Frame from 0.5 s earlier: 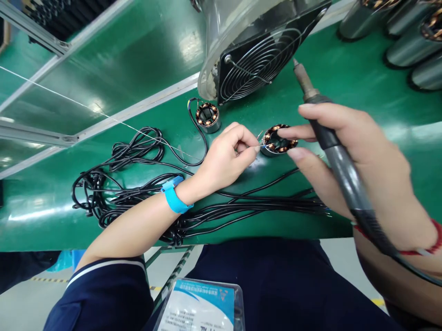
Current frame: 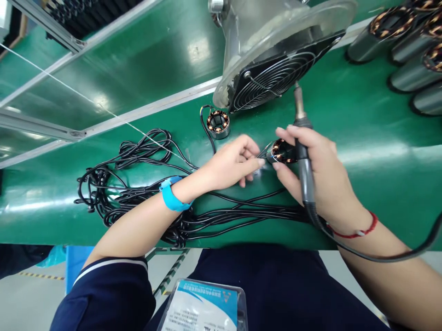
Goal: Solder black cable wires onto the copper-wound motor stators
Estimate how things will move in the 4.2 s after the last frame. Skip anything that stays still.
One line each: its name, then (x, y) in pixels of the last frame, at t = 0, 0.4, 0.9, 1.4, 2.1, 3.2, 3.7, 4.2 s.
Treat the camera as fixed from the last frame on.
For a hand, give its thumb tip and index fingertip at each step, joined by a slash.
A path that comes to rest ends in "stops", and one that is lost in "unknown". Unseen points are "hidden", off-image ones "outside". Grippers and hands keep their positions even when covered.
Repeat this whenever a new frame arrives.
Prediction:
soldering iron: (304, 156) (304, 167) (313, 166) (356, 156) (345, 160) hidden hidden (327, 157)
copper-wound stator: (282, 152) (283, 167) (292, 168) (236, 140) (198, 72) (57, 78) stops
copper-wound stator: (218, 123) (218, 123) (218, 123) (218, 123) (187, 72) (47, 57) stops
coiled black cable bundle: (145, 149) (145, 149) (145, 149) (145, 149) (145, 149) (127, 147) outside outside
thin silver solder wire: (121, 119) (123, 133) (120, 116) (94, 76) (71, 34) (71, 34) (137, 89) (192, 136)
left hand: (263, 163)/(257, 155) (267, 161)/(261, 162) (275, 172)/(272, 181) (208, 125)/(210, 131) (192, 87)/(191, 90) (131, 166)/(132, 154) outside (189, 161)/(189, 168)
right hand: (273, 164)/(281, 129) (272, 172)/(279, 139) (281, 164)/(283, 140) (315, 152)/(329, 118) (316, 154)/(314, 133) unknown

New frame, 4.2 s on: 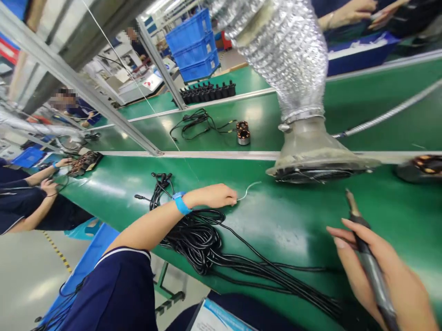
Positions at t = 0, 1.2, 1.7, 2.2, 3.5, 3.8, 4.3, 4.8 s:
soldering iron: (367, 257) hidden hidden hidden outside (416, 255) (337, 252) (333, 249)
copper-wound stator: hidden hidden hidden hidden outside (372, 237) (307, 244) (312, 245)
coiled black cable bundle: hidden (181, 217) (177, 221) (184, 176) (203, 183) stops
thin silver solder wire: (247, 189) (153, 175) (153, 175) (153, 175) (200, 150) (203, 154) (203, 158) (216, 157)
left hand: (234, 203)/(231, 209) (180, 218)/(190, 210) (171, 233)/(182, 218) (171, 185)/(178, 172) (289, 234)/(279, 240) (287, 221)/(281, 233) (286, 241)/(281, 245) (318, 249)/(293, 236)

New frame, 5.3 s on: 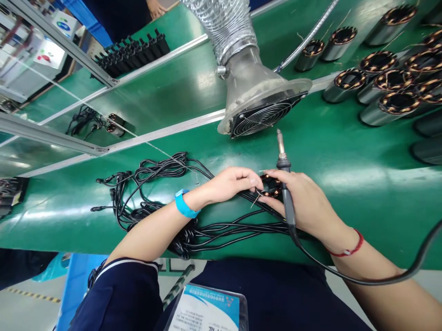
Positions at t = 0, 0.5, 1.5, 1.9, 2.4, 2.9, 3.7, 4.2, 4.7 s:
soldering iron: (286, 184) (291, 179) (332, 192) (314, 184) (308, 187) (346, 196) (333, 202) stops
copper-wound stator: (271, 186) (273, 181) (278, 175) stops
thin silver solder wire: (142, 139) (142, 139) (153, 123) (142, 133) (139, 129) (145, 131) (157, 137) (161, 138) (163, 139)
left hand: (259, 180)/(257, 189) (263, 184)/(260, 196) (261, 194)/(255, 196) (262, 183)/(257, 183) (277, 192)/(264, 193) (264, 173)/(260, 177) stops
right hand: (260, 193)/(263, 174) (263, 188)/(269, 170) (291, 191)/(305, 169) (278, 187)/(292, 164) (271, 190)/(284, 170) (314, 190)/(316, 170) (320, 197)/(315, 183) (325, 199)/(319, 182) (320, 200)/(314, 181)

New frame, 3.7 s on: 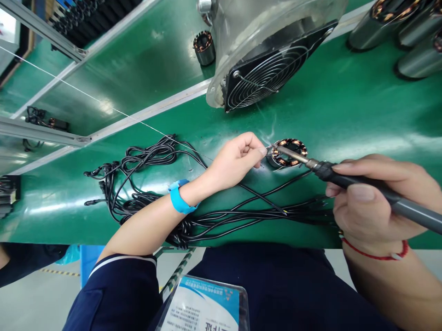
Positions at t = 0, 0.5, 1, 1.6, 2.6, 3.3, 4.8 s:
soldering iron: (363, 187) (365, 185) (360, 185) (364, 166) (319, 151) (314, 155) hidden
thin silver solder wire: (121, 113) (127, 114) (130, 116) (124, 113) (123, 98) (123, 116) (137, 124)
left hand: (265, 149)/(260, 156) (264, 149)/(261, 155) (264, 149)/(261, 155) (264, 148)/(261, 153) (271, 153)/(265, 159) (264, 160)/(258, 164) (265, 161)/(260, 165)
right hand: (343, 180)/(337, 161) (350, 182)/(345, 160) (343, 183)/(337, 159) (308, 163)/(326, 115) (274, 158)/(295, 122) (277, 158)/(287, 123) unknown

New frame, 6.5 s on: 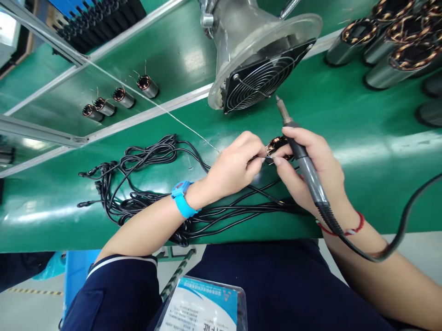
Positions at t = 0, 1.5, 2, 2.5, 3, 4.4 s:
soldering iron: (304, 161) hidden (333, 186) (338, 191) (342, 195) (292, 155)
coiled black cable bundle: (151, 152) (163, 153) (161, 152) (162, 154) (164, 154) (153, 152)
thin silver solder wire: (152, 102) (170, 115) (168, 116) (173, 119) (175, 121) (129, 125)

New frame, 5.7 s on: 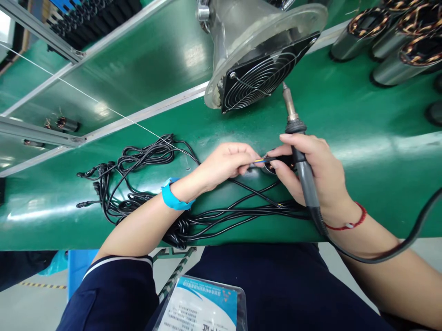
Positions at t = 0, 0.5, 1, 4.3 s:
soldering iron: (301, 158) (323, 154) (313, 166) (334, 121)
copper-wound stator: (278, 163) (238, 141) (186, 108) (186, 108)
coiled black cable bundle: (148, 153) (143, 154) (129, 155) (129, 155)
thin silver solder wire: (121, 116) (95, 106) (91, 86) (91, 86)
left hand: (261, 156)/(261, 167) (217, 122)/(222, 130) (182, 96)/(209, 102) (223, 51)/(223, 44)
right hand: (272, 161)/(276, 135) (289, 153)/(299, 123) (283, 165)/(288, 138) (306, 142)/(308, 124)

